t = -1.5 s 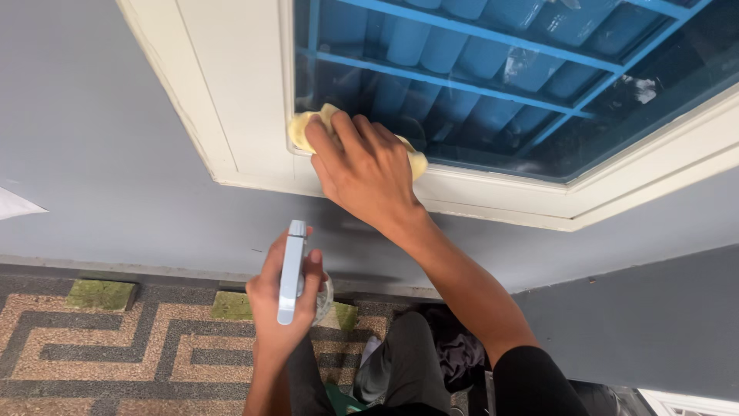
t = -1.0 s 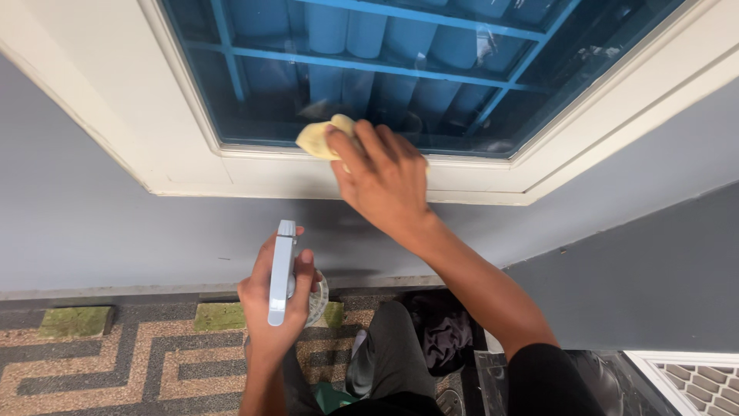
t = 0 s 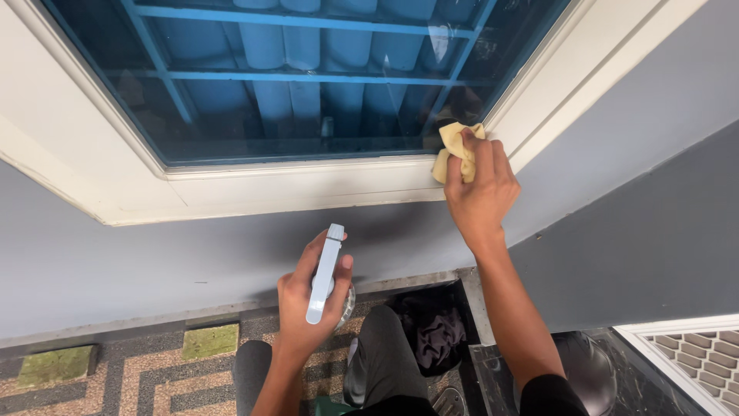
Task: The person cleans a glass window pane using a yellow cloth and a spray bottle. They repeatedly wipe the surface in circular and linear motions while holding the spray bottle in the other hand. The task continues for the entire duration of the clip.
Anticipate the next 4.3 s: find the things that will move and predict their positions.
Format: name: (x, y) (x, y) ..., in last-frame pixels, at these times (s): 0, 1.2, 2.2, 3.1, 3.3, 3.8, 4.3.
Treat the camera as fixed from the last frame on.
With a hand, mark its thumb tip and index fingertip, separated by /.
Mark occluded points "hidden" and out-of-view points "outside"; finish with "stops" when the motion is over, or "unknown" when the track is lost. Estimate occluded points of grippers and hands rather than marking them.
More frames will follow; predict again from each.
yellow cloth: (457, 150) (407, 142) (378, 146) (474, 113) (462, 124) (451, 136) (378, 139)
clear spray bottle with pale blue trigger head: (329, 280) (316, 277) (303, 280) (320, 279) stops
left hand: (349, 258)/(336, 230) (336, 255)/(324, 228) (321, 257)/(311, 230) (340, 257)/(328, 229) stops
right hand: (458, 152)/(465, 136) (398, 144)/(412, 136) (382, 155)/(383, 132) (471, 101)/(483, 96) (458, 119)/(471, 118) (451, 125)/(465, 120) (380, 149)/(385, 130)

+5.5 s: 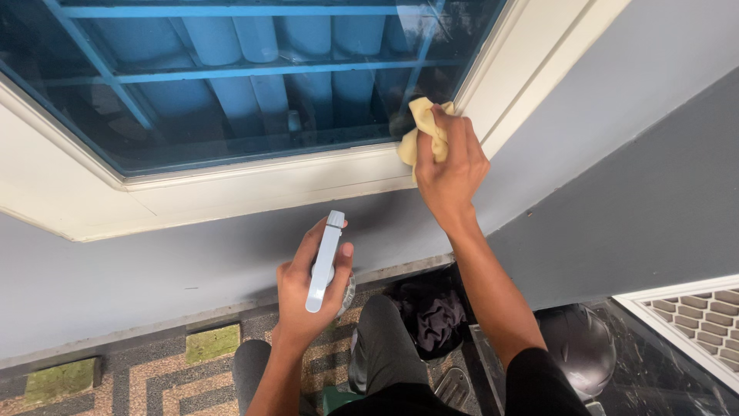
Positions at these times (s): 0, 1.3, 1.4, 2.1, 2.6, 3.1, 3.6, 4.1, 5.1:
yellow cloth: (425, 129) (416, 120) (393, 120) (205, 146) (258, 144) (440, 142) (454, 128) (436, 118) (426, 152)
clear spray bottle with pale blue trigger head: (328, 268) (315, 276) (307, 278) (219, 309) (237, 307) (326, 286) (363, 270) (362, 272) (363, 281)
left hand: (350, 247)/(338, 217) (333, 253)/(321, 227) (325, 254)/(316, 230) (231, 278)/(219, 259) (249, 278)/(238, 257) (343, 266)/(333, 240) (380, 250)/(371, 223) (380, 251)/(370, 226) (381, 260)/(371, 235)
right hand: (425, 123)/(433, 110) (410, 123)/(421, 110) (391, 124)/(398, 112) (208, 171)/(187, 145) (268, 164)/(251, 137) (441, 151)/(448, 131) (454, 127)/(466, 111) (430, 126)/(444, 113) (425, 162)/(432, 147)

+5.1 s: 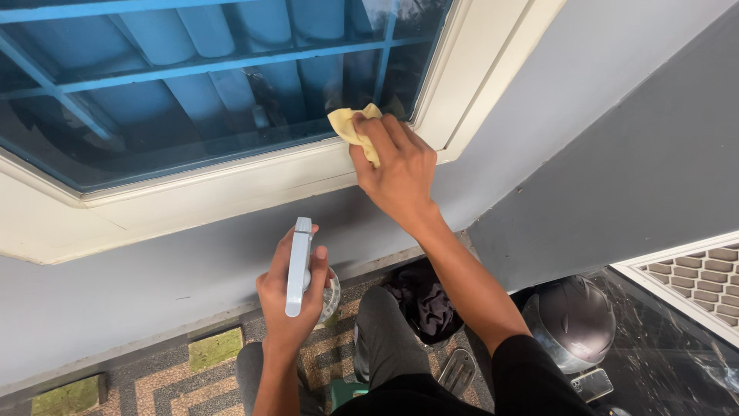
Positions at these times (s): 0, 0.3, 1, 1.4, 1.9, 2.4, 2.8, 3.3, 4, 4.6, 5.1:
yellow cloth: (354, 128) (382, 133) (334, 128) (198, 144) (110, 153) (210, 149) (352, 133) (403, 128) (388, 114) (327, 112) (400, 116)
clear spray bottle with pale blue trigger head: (306, 273) (304, 273) (279, 276) (209, 295) (154, 314) (212, 300) (274, 290) (304, 282) (298, 277) (289, 278) (284, 277)
left hand: (323, 248)/(310, 224) (320, 249)/(307, 225) (294, 252)/(283, 229) (222, 266)/(207, 246) (164, 283)/(147, 264) (224, 271)/(210, 251) (290, 263)/(276, 242) (321, 257)/(309, 235) (314, 252)/(302, 230) (305, 252)/(293, 231) (300, 251)/(288, 230)
right hand: (357, 139)/(359, 122) (384, 135)/(388, 117) (336, 135)/(339, 123) (212, 157)/(200, 142) (116, 180)/(85, 154) (228, 169)/(209, 143) (358, 138)/(358, 121) (403, 131)/(410, 113) (387, 112)/(394, 100) (328, 125)/(330, 103) (401, 116)/(408, 103)

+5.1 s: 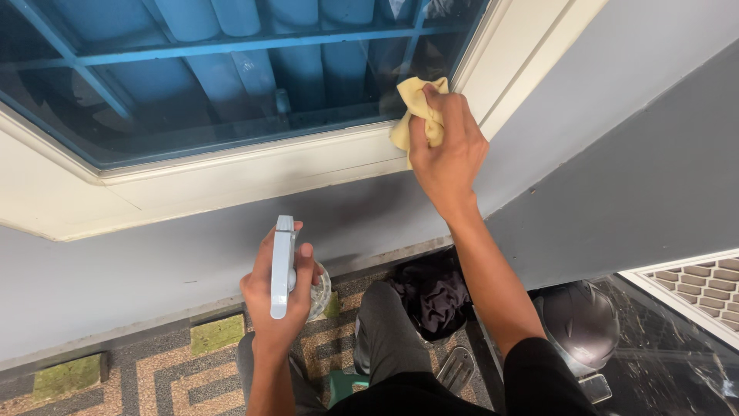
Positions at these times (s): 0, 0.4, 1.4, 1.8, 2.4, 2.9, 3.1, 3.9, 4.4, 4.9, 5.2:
yellow cloth: (417, 111) (349, 112) (345, 109) (216, 104) (83, 119) (240, 113) (321, 105) (354, 93) (176, 105) (90, 111) (191, 92)
clear spray bottle with pale blue trigger head: (291, 272) (286, 270) (249, 272) (200, 280) (148, 293) (200, 281) (222, 275) (247, 269) (192, 288) (167, 289) (196, 279)
left hand: (308, 246)/(297, 224) (303, 245)/(292, 220) (266, 243)/(253, 220) (214, 248)/(201, 227) (160, 261)/(142, 240) (214, 249)/(201, 229) (237, 247)/(224, 224) (264, 241)/(252, 216) (206, 257)/(190, 236) (179, 259)/(163, 237) (209, 249)/(198, 227)
right hand: (418, 110)/(427, 97) (352, 123)/(353, 104) (345, 115)/(356, 102) (227, 109)/(221, 91) (111, 137)/(70, 100) (258, 121)/(244, 92) (325, 109)/(329, 87) (353, 99)/(360, 81) (195, 115)/(176, 89) (117, 129)/(81, 89) (215, 110)/(197, 72)

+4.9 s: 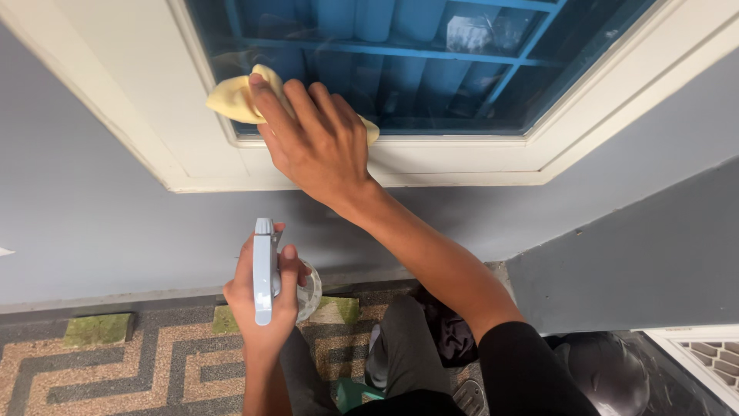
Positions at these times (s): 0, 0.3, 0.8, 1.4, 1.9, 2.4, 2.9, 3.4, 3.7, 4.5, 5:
yellow cloth: (254, 98) (349, 96) (535, 107) (479, 84) (301, 68) (351, 71) (562, 86) (502, 61) (394, 60) (447, 47) outside
clear spray bottle with pale blue trigger head: (275, 276) (302, 271) (356, 270) (343, 269) (287, 273) (316, 273) (352, 263) (340, 246) (318, 226) (340, 159) outside
left hand: (290, 249)/(278, 224) (319, 245)/(310, 222) (377, 247)/(367, 224) (363, 243)/(353, 219) (305, 242)/(291, 218) (335, 243)/(324, 220) (372, 239)/(364, 214) (360, 220)/(350, 194) (336, 197)/(323, 171) (364, 119)/(350, 86) outside
right hand: (266, 118)/(259, 78) (359, 115)/(368, 79) (535, 108)/(555, 99) (474, 88)/(491, 86) (305, 84)/(306, 52) (363, 91)/(369, 57) (562, 75)/(578, 74) (495, 65)/(513, 59) (395, 61)/(408, 55) (444, 47)/(462, 32) outside

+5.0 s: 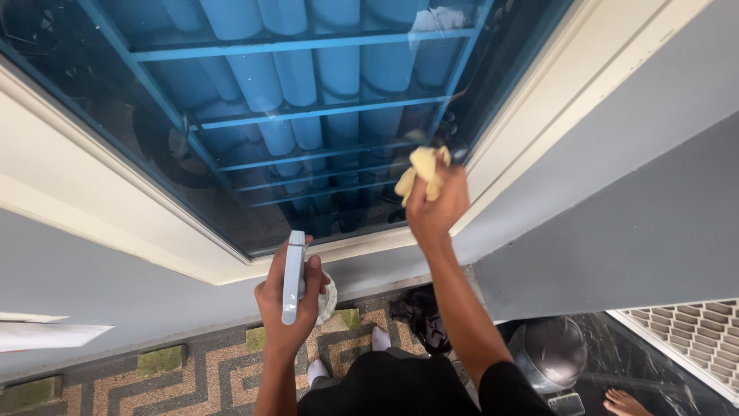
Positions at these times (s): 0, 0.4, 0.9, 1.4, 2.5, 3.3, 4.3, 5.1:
yellow cloth: (423, 173) (463, 120) (436, 163) (407, 165) (212, 145) (458, 114) (350, 158) (122, 139)
clear spray bottle with pale blue trigger head: (301, 282) (308, 266) (313, 260) (272, 271) (140, 312) (226, 290) (184, 296) (88, 323)
left hand: (315, 258)/(307, 237) (327, 241)/(319, 216) (333, 234)/(322, 207) (291, 242)/(283, 217) (166, 277)/(160, 250) (251, 261)/(244, 237) (210, 264)/(206, 238) (113, 286)/(110, 260)
right hand: (423, 165)/(436, 159) (466, 112)/(479, 108) (434, 153)/(448, 149) (407, 152)/(424, 150) (216, 142)/(212, 130) (457, 105)/(466, 99) (348, 149)/(358, 155) (127, 144)/(118, 125)

